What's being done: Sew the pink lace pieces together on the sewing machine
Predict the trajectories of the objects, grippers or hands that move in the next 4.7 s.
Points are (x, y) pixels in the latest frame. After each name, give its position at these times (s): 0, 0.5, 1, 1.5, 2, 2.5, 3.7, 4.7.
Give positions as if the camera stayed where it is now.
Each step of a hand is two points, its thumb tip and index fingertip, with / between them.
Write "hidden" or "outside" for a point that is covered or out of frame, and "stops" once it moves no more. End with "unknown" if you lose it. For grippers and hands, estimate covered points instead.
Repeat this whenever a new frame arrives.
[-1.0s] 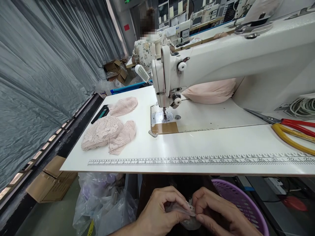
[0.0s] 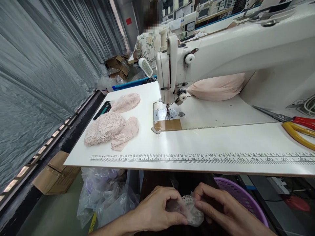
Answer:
pink lace piece with mesh lining: (188, 211) (187, 209) (191, 217) (190, 214) (190, 216) (188, 216) (190, 220) (185, 220)
left hand: (189, 225)/(187, 216) (196, 221)/(191, 215) (194, 221)/(189, 216) (191, 217)/(187, 214) (191, 221)/(183, 217) (187, 220)/(180, 210) (197, 229)/(187, 215) (185, 229)/(175, 222)
right hand: (193, 199)/(201, 211) (196, 203)/(202, 212) (201, 221)/(209, 230) (200, 221)/(207, 232) (198, 208)/(206, 219) (196, 208)/(208, 218) (191, 214)/(197, 222) (184, 213)/(197, 220)

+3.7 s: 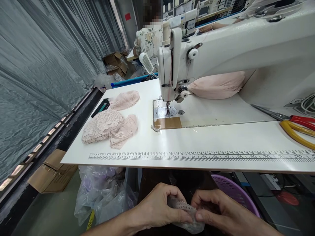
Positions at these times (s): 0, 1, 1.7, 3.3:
pink lace piece with mesh lining: (189, 216) (185, 216) (182, 227) (149, 158)
left hand: (196, 225)/(186, 212) (185, 226)/(175, 219) outside/(179, 228) (165, 144)/(151, 143)
right hand: (191, 210)/(196, 218) (184, 210)/(197, 216) (188, 232)/(191, 227) (162, 140)/(172, 146)

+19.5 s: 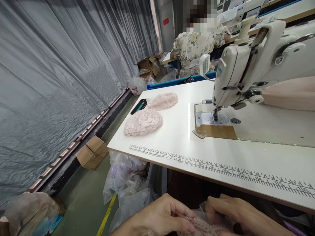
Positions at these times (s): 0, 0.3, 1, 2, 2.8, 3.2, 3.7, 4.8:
pink lace piece with mesh lining: (206, 226) (204, 234) outside outside outside outside outside outside
left hand: (204, 233)/(206, 231) outside/(203, 235) outside outside outside outside outside outside/(209, 231)

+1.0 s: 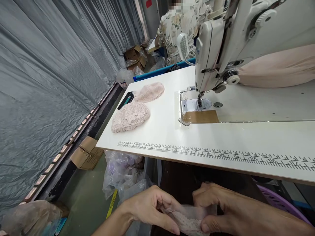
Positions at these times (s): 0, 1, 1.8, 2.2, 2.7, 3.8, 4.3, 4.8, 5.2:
pink lace piece with mesh lining: (190, 221) (202, 226) (206, 225) (205, 229) (204, 226) (208, 216) (209, 218) (207, 218) (194, 213)
left hand: (183, 235)/(188, 219) outside/(199, 228) outside/(193, 229) outside/(199, 229) outside/(199, 229) (202, 216)/(195, 212) (207, 225)/(203, 216) (204, 223)/(202, 218) (192, 211)/(184, 210)
right hand: (201, 227)/(208, 231) (226, 232)/(219, 231) outside outside outside (214, 223)/(222, 233) (218, 234)/(225, 235) (217, 225)/(223, 233) (206, 214)/(201, 210)

